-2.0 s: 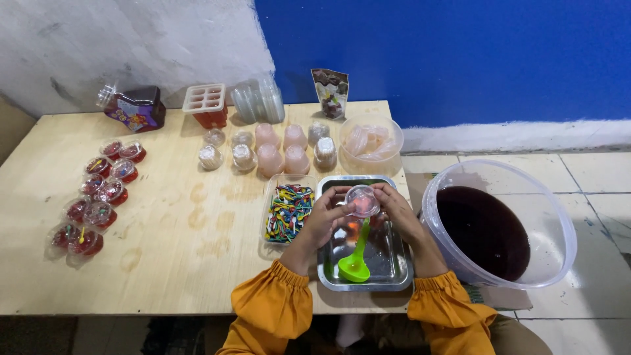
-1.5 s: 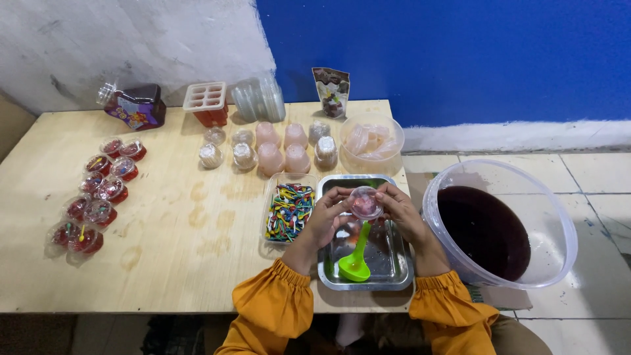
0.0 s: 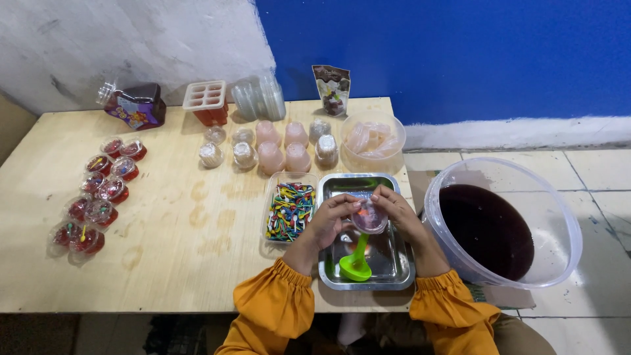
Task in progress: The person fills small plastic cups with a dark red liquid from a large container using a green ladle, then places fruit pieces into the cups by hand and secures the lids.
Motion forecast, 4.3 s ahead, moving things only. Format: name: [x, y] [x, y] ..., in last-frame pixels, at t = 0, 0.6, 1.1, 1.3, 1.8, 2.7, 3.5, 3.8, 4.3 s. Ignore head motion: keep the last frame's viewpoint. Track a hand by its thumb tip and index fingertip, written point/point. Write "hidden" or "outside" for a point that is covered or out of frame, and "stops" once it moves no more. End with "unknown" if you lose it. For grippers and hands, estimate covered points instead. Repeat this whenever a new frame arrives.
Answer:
small clear plastic cup with lid: [370, 216] [367, 214] [365, 213] [364, 214] [357, 211] stops
left hand: [362, 203]/[362, 201] [357, 199]/[358, 203] [355, 200]/[350, 200] [352, 199]/[350, 193] [346, 200]/[345, 192] [300, 213]/[297, 210] [330, 199]/[327, 192] [349, 205]/[349, 199] [351, 209]/[349, 205]
right hand: [370, 195]/[370, 204] [371, 190]/[362, 197] [369, 192]/[371, 203] [368, 196]/[367, 205] [362, 197]/[361, 192] [307, 206]/[308, 205] [336, 193]/[339, 191] [357, 201]/[360, 202] [360, 205]/[361, 202]

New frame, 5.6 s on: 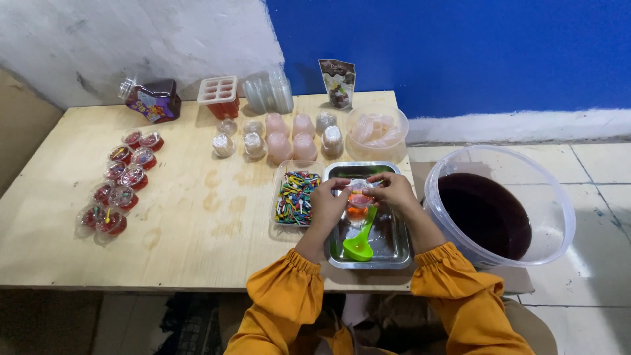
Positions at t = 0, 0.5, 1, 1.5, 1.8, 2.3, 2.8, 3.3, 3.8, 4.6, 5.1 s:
small clear plastic cup with lid: [360, 194] [323, 186] [254, 185] [227, 184] [219, 179] [224, 173] stops
tiny yellow plastic spoon: hidden [321, 181] [254, 181] [225, 180] [217, 176] [219, 172] stops
small clear plastic cup: hidden hidden hidden hidden hidden hidden hidden [303, 139] [303, 135] [331, 145] [348, 175]
left hand: [348, 188]/[348, 183] [309, 176]/[309, 172] [237, 179]/[236, 173] [213, 179]/[207, 171] [204, 177]/[195, 168] [208, 162]/[198, 153] [324, 132]/[323, 121] [303, 147]/[299, 129] [298, 137]/[295, 122] [341, 150]/[311, 137] [361, 189]/[336, 160]
right hand: [363, 192]/[368, 183] [329, 175]/[334, 168] [264, 174]/[266, 170] [238, 183]/[240, 175] [233, 184]/[236, 173] [247, 164]/[245, 151] [341, 132]/[337, 121] [319, 147]/[313, 130] [315, 138]/[312, 114] [353, 150]/[352, 128] [374, 193]/[380, 173]

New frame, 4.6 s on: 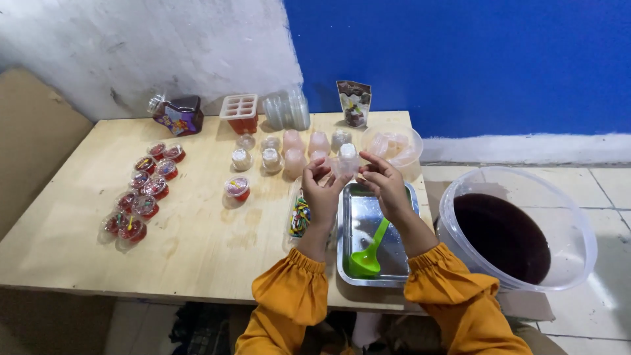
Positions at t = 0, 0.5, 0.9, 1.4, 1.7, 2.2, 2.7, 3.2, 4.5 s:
small clear plastic cup: [342, 169] [358, 198] [357, 201] [358, 200] [374, 196] [451, 208] stops
green plastic ladle: [371, 251] [375, 253] [384, 248] [396, 216] [439, 207] [525, 196] [507, 212] [503, 235] [496, 228]
left hand: [352, 174]/[323, 160] [371, 213]/[346, 183] [368, 215]/[345, 187] [371, 214]/[347, 187] [386, 209]/[362, 180] [457, 231]/[434, 188] [459, 235]/[439, 194] stops
right hand: [363, 174]/[362, 152] [383, 216]/[390, 197] [375, 226]/[396, 189] [401, 194]/[398, 198] [446, 197]/[445, 198] [524, 186]/[527, 191] [490, 217]/[493, 215] [482, 233]/[482, 231] [489, 207]/[486, 213]

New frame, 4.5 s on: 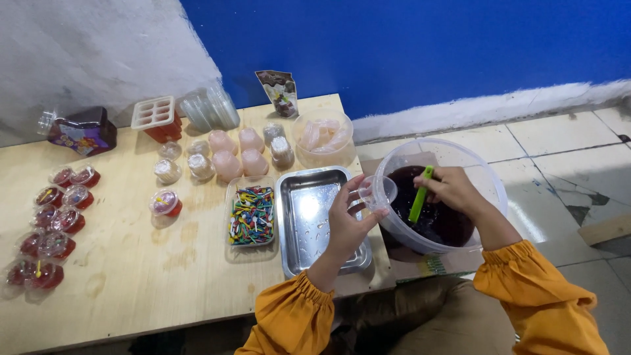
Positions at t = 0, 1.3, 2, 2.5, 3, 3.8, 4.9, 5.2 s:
small clear plastic cup: [379, 191] [386, 189] [408, 184] [408, 185] [406, 184] [383, 187] stops
green plastic ladle: [418, 202] [429, 194] [483, 146] [467, 149] [455, 152] [437, 171] [454, 144] [436, 149]
left hand: [390, 213]/[363, 176] [397, 210]/[371, 173] [416, 200]/[395, 166] [417, 198]/[394, 163] [414, 199]/[389, 164] [395, 206]/[368, 170] [388, 202]/[367, 168] [387, 201]/[365, 167]
right hand: [419, 179]/[418, 185] [440, 150]/[436, 163] [550, 109]/[530, 122] [540, 116]/[517, 129] [531, 132]/[505, 139] [464, 136]/[457, 150] [519, 108]/[498, 123] [496, 115]/[477, 127]

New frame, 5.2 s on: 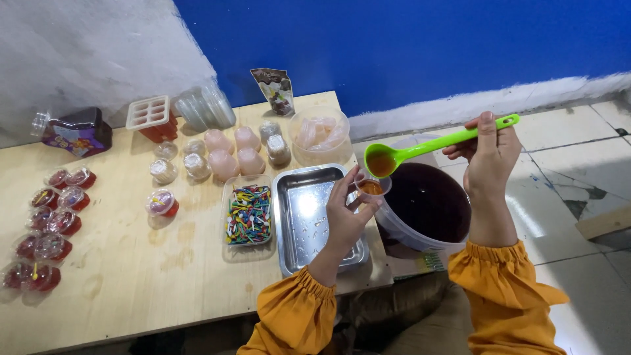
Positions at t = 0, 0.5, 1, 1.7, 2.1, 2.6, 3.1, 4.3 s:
green plastic ladle: [429, 147] [419, 150] [444, 147] [422, 174] [438, 169] [454, 144] [427, 148] [423, 155]
right hand: [488, 112]/[469, 125] [488, 123]/[463, 131] [515, 119]/[493, 128] [436, 142]/[435, 153] [487, 129]/[471, 145] [519, 104]/[500, 120] [490, 114]/[471, 126] [499, 132]/[471, 141]

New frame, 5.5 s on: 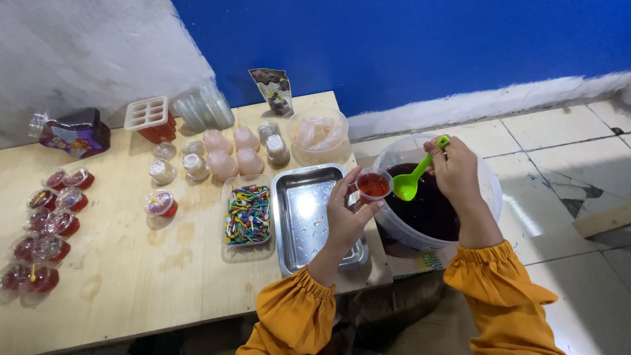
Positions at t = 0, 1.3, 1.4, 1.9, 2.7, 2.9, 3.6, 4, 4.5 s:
small clear plastic cup: [374, 185] [373, 183] [373, 184] [373, 184] [373, 185] [373, 186] [313, 187] [291, 195] [305, 190]
green plastic ladle: [418, 172] [447, 142] [439, 142] [419, 148] [418, 150] [418, 148] [344, 186] [321, 212] [322, 216]
left hand: [385, 205]/[358, 169] [381, 202]/[359, 167] [382, 201]/[359, 167] [380, 201]/[358, 168] [383, 204]/[357, 170] [383, 204]/[356, 168] [326, 207]/[298, 170] [303, 208]/[283, 178] [316, 205]/[297, 174]
right hand: [426, 138]/[430, 150] [511, 102]/[491, 119] [502, 105]/[483, 120] [480, 120]/[462, 128] [496, 130]/[469, 137] [490, 126]/[468, 133] [391, 132]/[375, 149] [332, 152]/[326, 173] [321, 176]/[329, 169]

